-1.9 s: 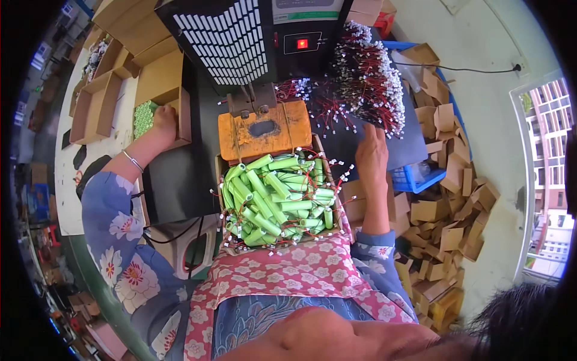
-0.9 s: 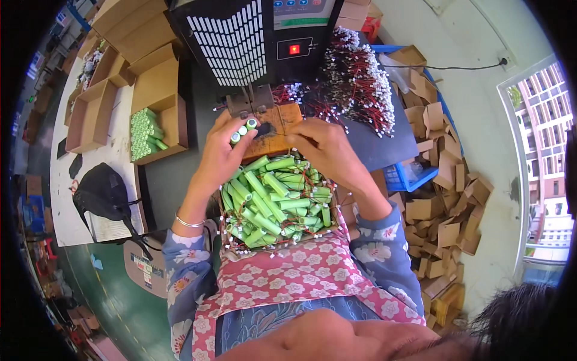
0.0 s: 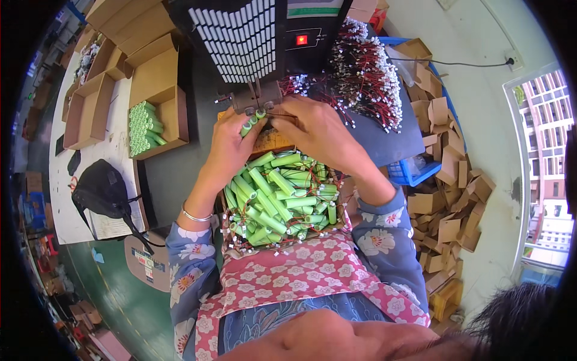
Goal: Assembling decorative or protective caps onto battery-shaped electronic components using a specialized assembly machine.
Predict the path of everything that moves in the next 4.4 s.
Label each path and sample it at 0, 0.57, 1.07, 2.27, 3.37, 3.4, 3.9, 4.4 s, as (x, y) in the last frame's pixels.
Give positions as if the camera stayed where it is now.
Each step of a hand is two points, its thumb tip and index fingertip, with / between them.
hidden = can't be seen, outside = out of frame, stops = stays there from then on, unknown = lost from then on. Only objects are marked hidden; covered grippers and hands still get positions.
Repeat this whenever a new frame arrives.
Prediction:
red and black connector wire: (278, 115) (275, 131) (269, 113) hidden hidden hidden hidden hidden
red and black connector wire: hidden hidden hidden hidden (303, 115) (295, 117) (272, 108) (275, 117)
right hand: (284, 121)/(280, 113) (287, 130)/(286, 125) (271, 115)/(275, 120) (349, 119)/(351, 111) (313, 120)/(310, 117) (304, 122)/(301, 119) (271, 114)/(270, 117) (308, 141)/(290, 114)

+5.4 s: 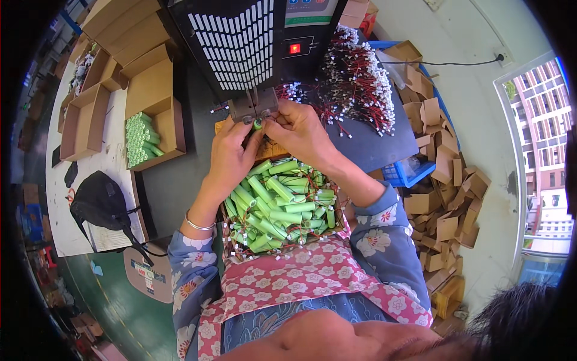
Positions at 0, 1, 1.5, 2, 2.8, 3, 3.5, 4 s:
bunch of green batteries: (257, 125) (246, 152) (241, 167) (248, 150) (259, 124) stops
left hand: (258, 133)/(259, 119) (285, 207)/(285, 184) (266, 168)/(253, 162) (254, 139)/(242, 127) (261, 129)/(263, 119) (260, 129)/(262, 118) (257, 134)/(259, 123) (262, 130)/(262, 119)
right hand: (265, 121)/(267, 123) (350, 128)/(349, 124) (351, 125)/(348, 113) (362, 120)/(359, 117) (269, 123)/(270, 123) (266, 123)/(268, 123) (299, 144)/(285, 125) (279, 130)/(281, 132)

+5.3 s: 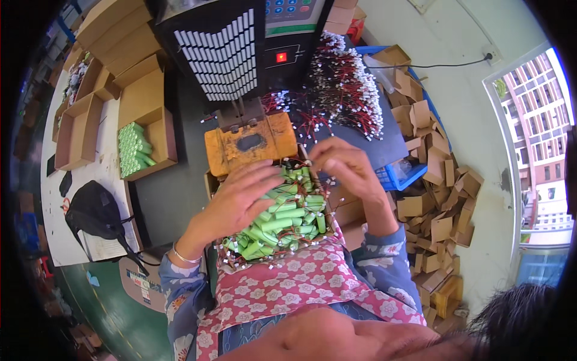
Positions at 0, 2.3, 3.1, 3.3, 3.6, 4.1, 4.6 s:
bunch of green batteries: hidden (214, 144) (240, 144) (242, 146) (237, 145) (238, 143) (217, 140)
red and black connector wire: hidden hidden (270, 138) (263, 132) (255, 128) stops
left hand: (273, 201)/(279, 179) (221, 142)/(217, 135) (249, 146)/(248, 132) (251, 145)/(251, 128) (249, 141)/(243, 126) (250, 141)/(243, 128) (238, 139)/(228, 132)
right hand: (323, 167)/(319, 169) (324, 139)/(324, 136) (274, 142)/(275, 144) (264, 136)/(266, 139) (256, 131)/(260, 134) (267, 136)/(268, 129) (280, 177)/(264, 160)

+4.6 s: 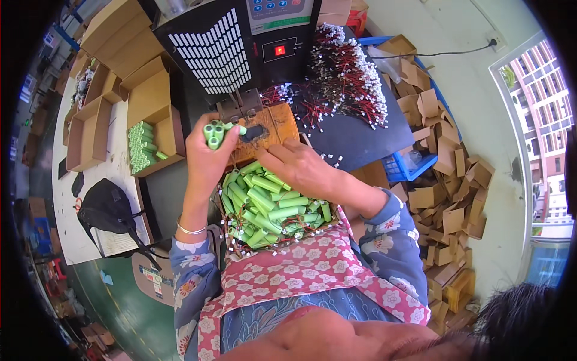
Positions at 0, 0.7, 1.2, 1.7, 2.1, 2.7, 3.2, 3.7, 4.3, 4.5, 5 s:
bunch of green batteries: (219, 134) (245, 139) (238, 139) (249, 173) (237, 156) (221, 133) (233, 138) (238, 132) (240, 136) (239, 136) (221, 142)
red and black connector wire: hidden hidden hidden hidden hidden hidden hidden (275, 123) (255, 122) (254, 121) (262, 134)
left hand: (239, 132)/(229, 126) (249, 139)/(247, 120) (247, 136)/(242, 120) (263, 170)/(260, 152) (290, 171)/(292, 161) (241, 130)/(235, 129) (249, 135)/(244, 124) (250, 130)/(249, 118) (251, 132)/(250, 122) (252, 131)/(250, 122) (235, 139)/(229, 131)
right hand: (281, 166)/(264, 150) (258, 123)/(265, 127) (249, 122)/(257, 125) (311, 134)/(302, 126) (335, 129)/(334, 126) (341, 132)/(343, 121) (348, 129)/(347, 122) (286, 126)/(284, 123) (256, 125)/(259, 126) (256, 125)/(259, 124) (289, 153)/(269, 140)

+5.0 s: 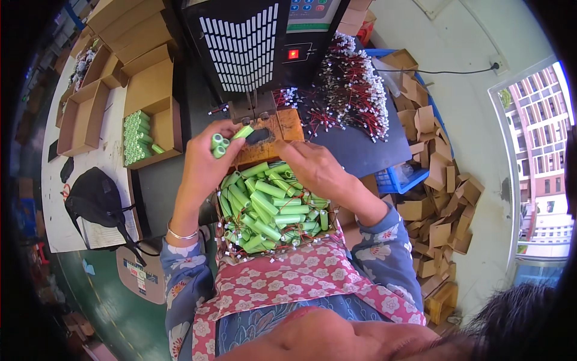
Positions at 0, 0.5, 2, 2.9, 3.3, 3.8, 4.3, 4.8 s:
bunch of green batteries: (225, 142) (245, 136) (265, 189) (228, 135) (236, 138) (234, 138) (239, 134) (248, 135)
red and black connector wire: hidden hidden hidden hidden hidden hidden (346, 121) (266, 127)
left hand: (241, 141)/(235, 131) (260, 133)/(256, 121) (273, 188)/(280, 175) (241, 130)/(240, 122) (248, 131)/(246, 120) (251, 136)/(248, 129) (254, 134)/(254, 123) (257, 134)/(258, 120)
right hand: (293, 160)/(276, 145) (273, 131)/(275, 133) (341, 133)/(340, 136) (334, 138)/(335, 129) (330, 144)/(330, 130) (345, 143)/(344, 138) (352, 134)/(351, 124) (269, 131)/(267, 133)

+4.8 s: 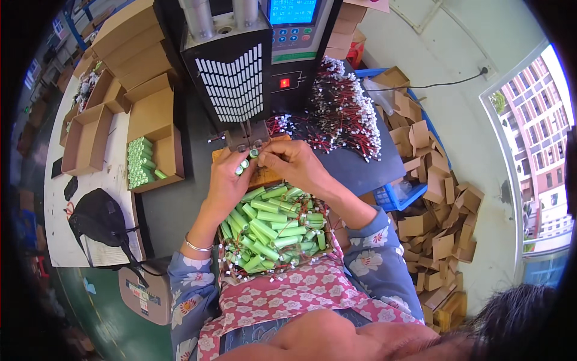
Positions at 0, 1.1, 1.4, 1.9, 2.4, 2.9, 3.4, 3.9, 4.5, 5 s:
bunch of green batteries: (245, 162) (224, 159) (243, 163) (244, 162) (259, 235) (225, 205) (235, 162) (238, 162) (238, 160) (244, 162)
red and black connector wire: (261, 154) (262, 167) (260, 159) (257, 150) hidden hidden hidden hidden hidden hidden
red and black connector wire: hidden hidden hidden hidden hidden hidden hidden (325, 138) (331, 136) (283, 154)
left hand: (254, 162)/(254, 149) (241, 162)/(233, 151) (253, 163)/(252, 151) (251, 161)/(252, 149) (269, 232)/(264, 219) (247, 200)/(238, 194) (242, 164)/(238, 155) (249, 159)/(247, 148) (249, 160)/(248, 150) (254, 162)/(255, 151)
right hand: (265, 158)/(263, 160) (280, 181)/(276, 169) (265, 163)/(268, 166) (257, 153)/(261, 157) (341, 163)/(338, 165) (323, 146)/(325, 141) (339, 156)/(335, 145) (332, 144)/(331, 139) (339, 138)/(337, 132) (289, 156)/(288, 158)

